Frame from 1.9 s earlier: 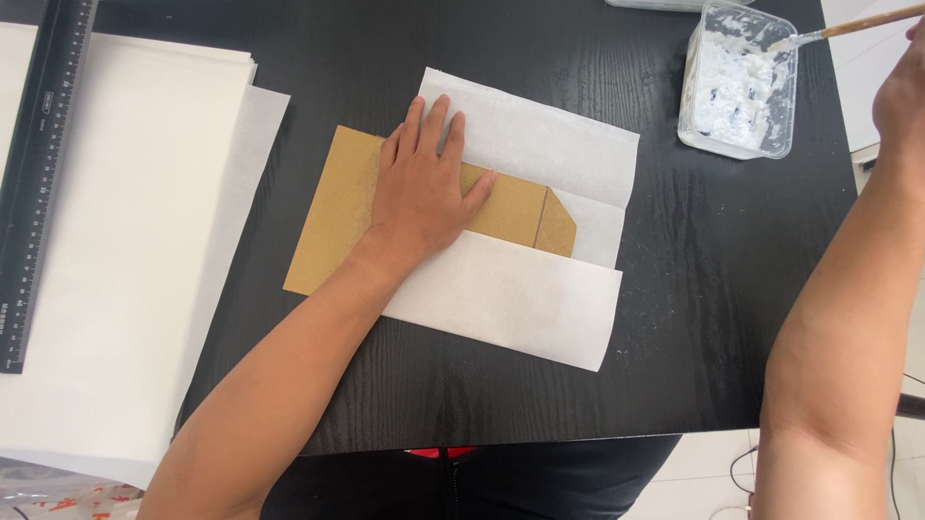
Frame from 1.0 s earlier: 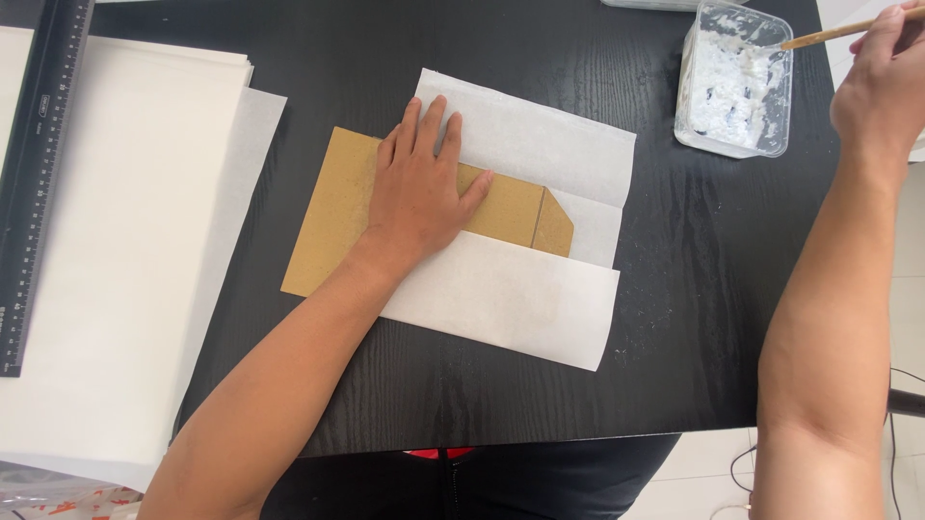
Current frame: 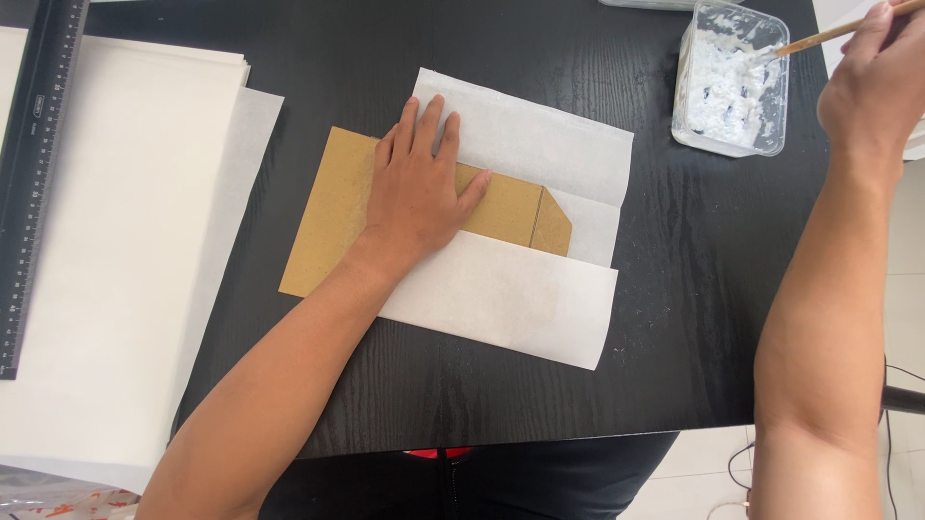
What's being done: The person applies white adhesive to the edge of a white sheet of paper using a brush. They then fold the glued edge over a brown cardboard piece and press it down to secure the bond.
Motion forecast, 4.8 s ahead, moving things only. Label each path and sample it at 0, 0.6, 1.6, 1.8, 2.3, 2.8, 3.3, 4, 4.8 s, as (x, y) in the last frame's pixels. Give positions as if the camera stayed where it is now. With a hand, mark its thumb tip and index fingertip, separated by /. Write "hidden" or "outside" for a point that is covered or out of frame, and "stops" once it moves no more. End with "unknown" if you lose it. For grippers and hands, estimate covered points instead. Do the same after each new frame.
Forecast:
wooden-handled glue brush: (841, 30) (836, 13) (835, 12) (825, 26) (803, 22) (763, 46) (802, 27) (817, 29) (840, 83)
right hand: (895, 3)/(872, 25) (915, 9)/(869, 38) outside/(865, 16) (893, 3)/(857, 29) (863, 3)/(833, 41) outside/(793, 44) (895, 2)/(852, 50) (891, 18)/(845, 13) (899, 73)/(874, 77)

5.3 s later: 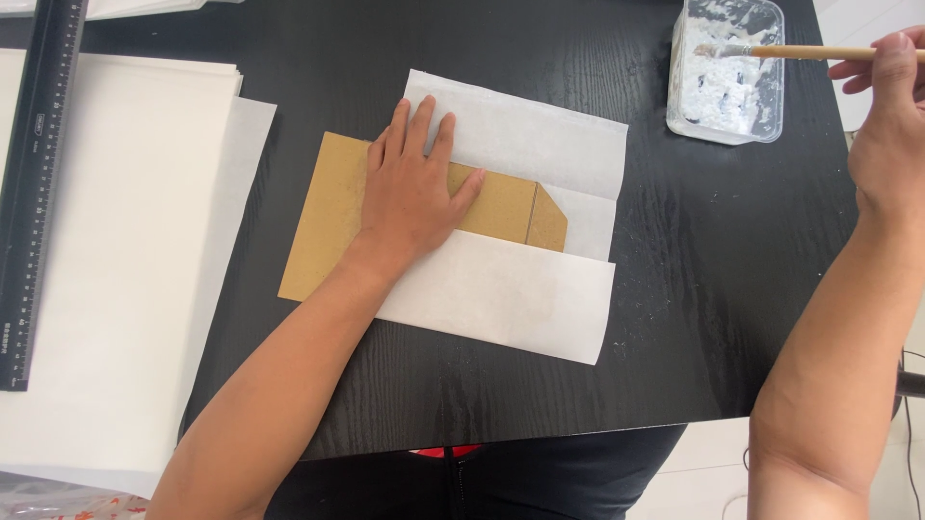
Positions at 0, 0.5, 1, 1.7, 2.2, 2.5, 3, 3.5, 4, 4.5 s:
wooden-handled glue brush: (838, 52) (838, 69) (843, 56) (840, 61) (841, 61) (839, 61) (822, 65) (782, 85) (771, 86) (789, 86)
right hand: (903, 34)/(879, 44) (887, 47)/(875, 55) (903, 36)/(884, 45) (865, 38)/(863, 54) (874, 39)/(867, 56) (878, 37)/(868, 54) (870, 58)/(865, 60) (773, 79)/(771, 86) (755, 85)/(756, 91) (790, 82)/(786, 88)

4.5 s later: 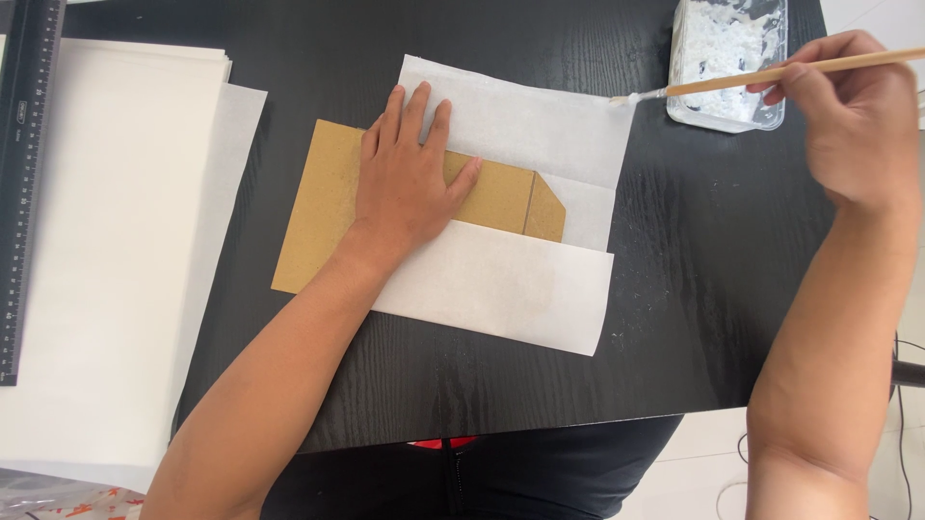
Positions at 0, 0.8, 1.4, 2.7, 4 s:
wooden-handled glue brush: (792, 71) (766, 76) (766, 79) (759, 62) (799, 57)
right hand: (794, 67)/(789, 73) (734, 67)/(733, 75) (713, 83)/(715, 84) (682, 58)/(673, 74) (727, 71)/(717, 82)

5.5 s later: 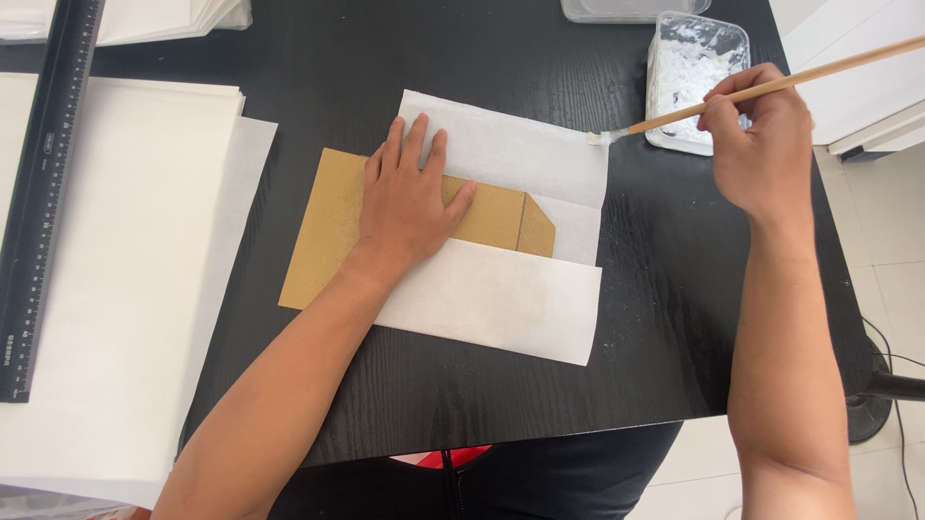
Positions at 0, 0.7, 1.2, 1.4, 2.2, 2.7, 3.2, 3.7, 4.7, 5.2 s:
wooden-handled glue brush: (762, 90) (730, 95) (741, 91) (752, 90) (769, 89) (762, 94) (766, 97) (759, 93) (752, 97) (737, 102)
right hand: (722, 101)/(708, 118) (659, 102)/(655, 112) (681, 103)/(673, 113) (705, 97)/(697, 106) (736, 100)/(728, 107) (736, 89)/(736, 99) (735, 102)/(734, 112) (728, 91)/(729, 101) (696, 104)/(699, 114) (659, 104)/(666, 110)

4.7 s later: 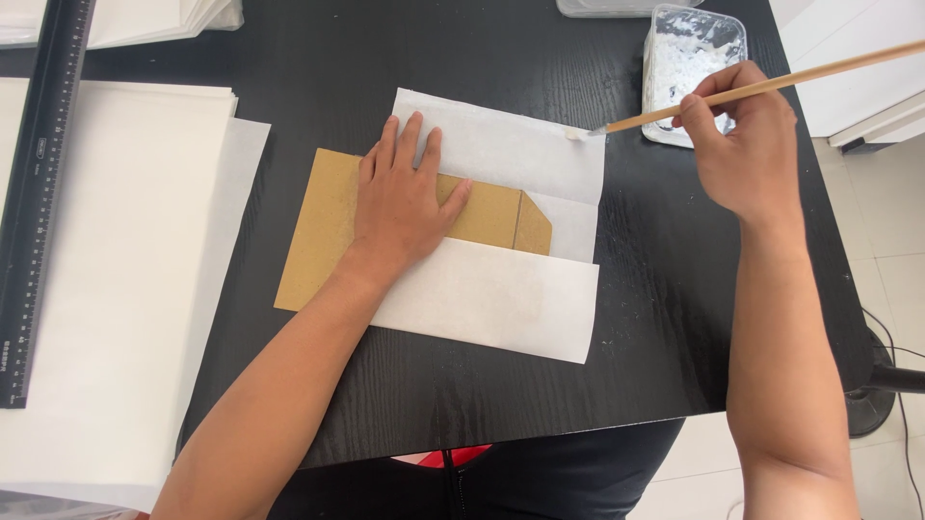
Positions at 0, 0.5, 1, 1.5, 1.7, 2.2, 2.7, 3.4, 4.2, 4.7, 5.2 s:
wooden-handled glue brush: (749, 90) (733, 96) (748, 89) (703, 101) (735, 91) (763, 86) (771, 89) (800, 88) (781, 132) (744, 155) (744, 155)
folded white paper sheet: (496, 260) (496, 260) (496, 260) (496, 260) (496, 260) (496, 260) (496, 260) (496, 260) (496, 260) (496, 264) (489, 280)
left hand: (465, 181)/(435, 132) (465, 182)/(435, 133) (464, 182)/(434, 132) (465, 182)/(435, 133) (465, 182)/(434, 133) (464, 182)/(434, 133) (464, 181)/(434, 133) (465, 182)/(434, 134) (482, 190)/(458, 180) (470, 190)/(456, 188) (471, 196)/(458, 189)
right hand: (692, 98)/(695, 108) (654, 99)/(662, 105) (696, 98)/(695, 108) (634, 101)/(640, 110) (665, 98)/(668, 110) (737, 85)/(735, 95) (740, 94)/(738, 107) (819, 66)/(827, 77) (757, 124)/(771, 96) (802, 185)/(785, 150) (418, 423)/(379, 360)

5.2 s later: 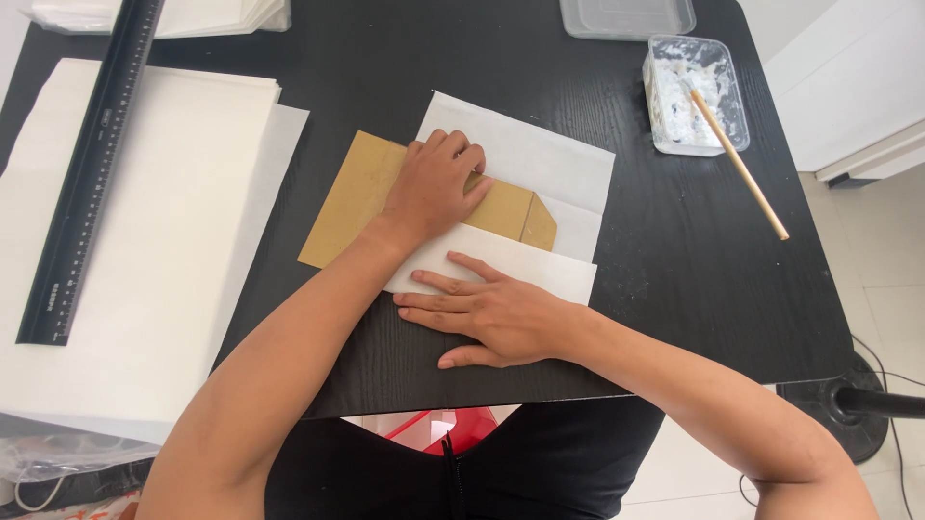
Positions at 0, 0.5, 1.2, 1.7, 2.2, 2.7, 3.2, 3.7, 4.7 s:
folded white paper sheet: (503, 248) (495, 241) stops
left hand: (487, 179)/(475, 173) (447, 213)/(442, 200) (443, 311)/(439, 278) (439, 310)/(437, 279) (439, 311)/(437, 281) (439, 311)/(437, 280) stops
right hand: (435, 367)/(401, 313) (441, 336)/(411, 268) (444, 306)/(423, 245) (616, 199)/(639, 183) (623, 183)/(653, 148) (625, 175)/(657, 135) (622, 149)/(654, 118) (566, 114)/(576, 112) (532, 97)/(538, 111)

